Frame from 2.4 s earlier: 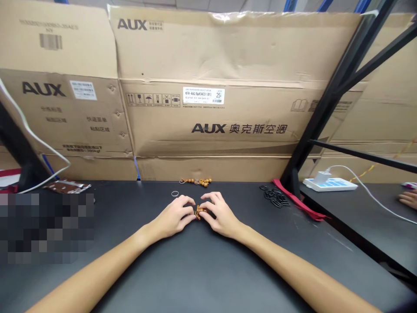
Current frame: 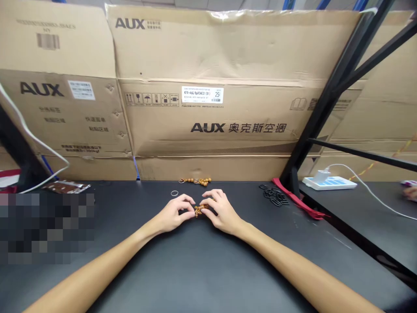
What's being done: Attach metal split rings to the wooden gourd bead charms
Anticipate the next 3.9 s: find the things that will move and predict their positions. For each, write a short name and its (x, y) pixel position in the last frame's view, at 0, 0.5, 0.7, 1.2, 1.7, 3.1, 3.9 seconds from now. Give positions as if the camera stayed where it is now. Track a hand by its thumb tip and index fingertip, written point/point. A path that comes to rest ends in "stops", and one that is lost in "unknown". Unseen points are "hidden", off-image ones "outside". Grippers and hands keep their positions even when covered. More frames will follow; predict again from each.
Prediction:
wooden gourd bead charm: (200, 210) (209, 204) (212, 202) (212, 201) hidden hidden hidden
wooden gourd bead charm: (190, 180) (190, 180) (190, 180) (191, 179) (194, 196) hidden (206, 212)
metal split ring: (195, 211) (186, 204) (182, 200) (177, 199) (173, 197) stops
metal split ring: (181, 180) (181, 180) (181, 180) hidden hidden (199, 213) (197, 215)
left hand: (195, 214)/(195, 218) (186, 206)/(184, 210) (182, 202)/(179, 206) (186, 192)/(186, 186) (194, 210)/(197, 208) (197, 211)/(197, 216) (195, 213)/(196, 218)
right hand: (204, 209)/(201, 207) (212, 203)/(211, 202) (215, 202)/(214, 202) (214, 199)/(212, 197) (210, 203)/(205, 197) (205, 212)/(204, 215) (206, 213)/(206, 213)

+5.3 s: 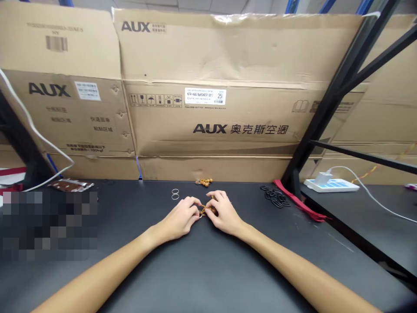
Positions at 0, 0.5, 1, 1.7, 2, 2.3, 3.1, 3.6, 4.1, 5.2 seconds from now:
wooden gourd bead charm: (208, 210) (209, 202) (213, 199) hidden hidden hidden hidden hidden hidden hidden
wooden gourd bead charm: (205, 183) (205, 183) (205, 183) (207, 200) (205, 210) (204, 205) (202, 208) (204, 212) (206, 212) (204, 214)
wooden gourd bead charm: (209, 181) (209, 181) (209, 181) (205, 189) (203, 196) stops
metal split ring: (200, 214) (189, 206) (185, 204) (180, 200) stops
left hand: (198, 215)/(199, 220) (188, 207)/(188, 211) (198, 202)/(200, 196) (203, 211)/(203, 205) (199, 221)/(201, 215) (199, 219)/(200, 214) (201, 219)/(203, 210) (197, 213)/(199, 211) (196, 210)/(199, 211) (196, 217)/(198, 217)
right hand: (207, 210)/(207, 212) (213, 202)/(212, 203) (214, 201)/(213, 202) (211, 203)/(214, 201) (204, 214)/(207, 210) (207, 207)/(206, 207) (204, 210)/(200, 211) (205, 211)/(207, 215) (205, 214)/(208, 217) (204, 215)/(206, 218)

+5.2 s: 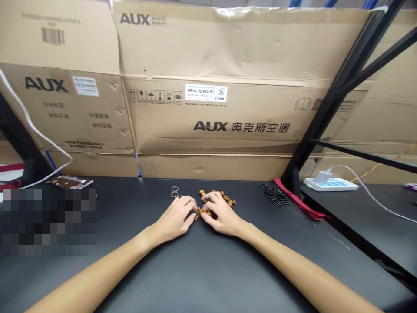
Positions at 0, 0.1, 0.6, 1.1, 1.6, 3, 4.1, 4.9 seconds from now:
wooden gourd bead charm: (203, 212) (203, 211) (203, 212) (208, 208) (205, 211) (212, 203) hidden hidden
wooden gourd bead charm: (202, 193) (202, 193) (202, 193) (202, 193) (202, 193) (202, 193) (203, 195) (201, 204)
metal split ring: hidden hidden hidden hidden hidden (205, 208) (204, 209) (197, 218)
left hand: (195, 215)/(197, 215) (196, 214)/(198, 213) (196, 214)/(201, 215) (197, 217)/(197, 221) (196, 215)/(196, 220) (195, 213)/(194, 217) (200, 222)/(205, 216) (195, 219)/(197, 223)
right hand: (204, 213)/(206, 216) (203, 214)/(205, 216) (203, 217)/(203, 216) (205, 210)/(208, 211) (204, 211)/(205, 211) (209, 203)/(210, 204) (210, 208)/(203, 210) (205, 214)/(202, 214)

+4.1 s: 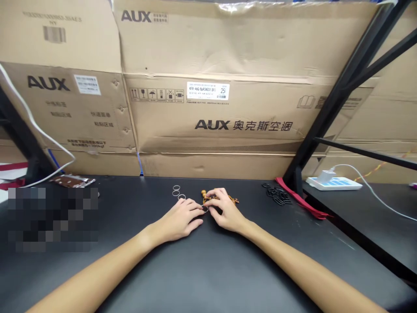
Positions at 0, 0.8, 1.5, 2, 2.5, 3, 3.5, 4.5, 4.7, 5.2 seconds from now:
wooden gourd bead charm: (205, 194) (203, 203) (206, 206) (209, 209) (208, 209) (208, 211) (209, 207) hidden hidden hidden
metal split ring: (205, 208) (199, 217) (200, 213) (201, 212) (201, 212) (200, 212) (199, 213) (186, 205) (185, 202) (179, 202)
left hand: (202, 221)/(206, 215) (197, 218)/(199, 221) (200, 215)/(199, 220) (199, 214)/(199, 220) (198, 214)/(199, 220) (198, 213)/(198, 218) (199, 214)/(199, 218) (192, 208)/(189, 192) (189, 205)/(189, 197) (189, 203)/(195, 198)
right hand: (212, 207)/(204, 208) (206, 213)/(204, 212) (206, 212)/(206, 215) (205, 211)/(206, 215) (206, 211)/(206, 214) (203, 215)/(205, 215) (207, 207)/(206, 211) (206, 208)/(211, 192) (207, 206)/(209, 196) (210, 204)/(206, 196)

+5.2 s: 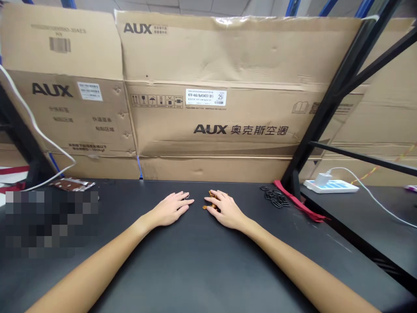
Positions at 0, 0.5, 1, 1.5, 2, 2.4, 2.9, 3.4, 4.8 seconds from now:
metal split ring: (178, 205) (173, 205) (167, 206) (167, 206) (167, 206) (167, 206) (167, 206) (167, 206) (196, 209)
left hand: (188, 207)/(194, 201) (178, 200)/(181, 194) (196, 217)/(200, 204) (196, 216)/(195, 204) (196, 216)/(195, 203) (196, 216)/(195, 204) (196, 217)/(197, 206) (196, 217)/(199, 213) (201, 223)/(200, 212)
right hand: (209, 207)/(205, 199) (213, 203)/(210, 195) (197, 226)/(194, 204) (201, 221)/(198, 203) (201, 221)/(199, 203) (201, 221)/(199, 203) (201, 221)/(199, 204) (201, 220)/(199, 205) (226, 201)/(221, 199)

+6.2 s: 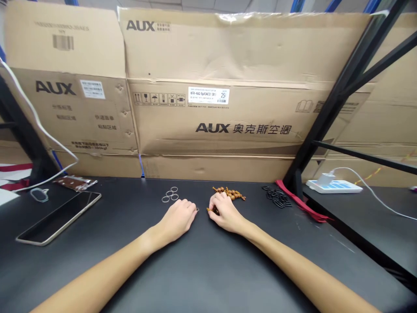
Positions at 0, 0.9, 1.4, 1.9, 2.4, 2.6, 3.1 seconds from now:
left hand: (197, 211)/(193, 215) (197, 210)/(198, 214) (197, 210)/(198, 214) (198, 211)/(199, 215) (199, 211)/(200, 216) (201, 215)/(201, 219) (201, 219)/(200, 220)

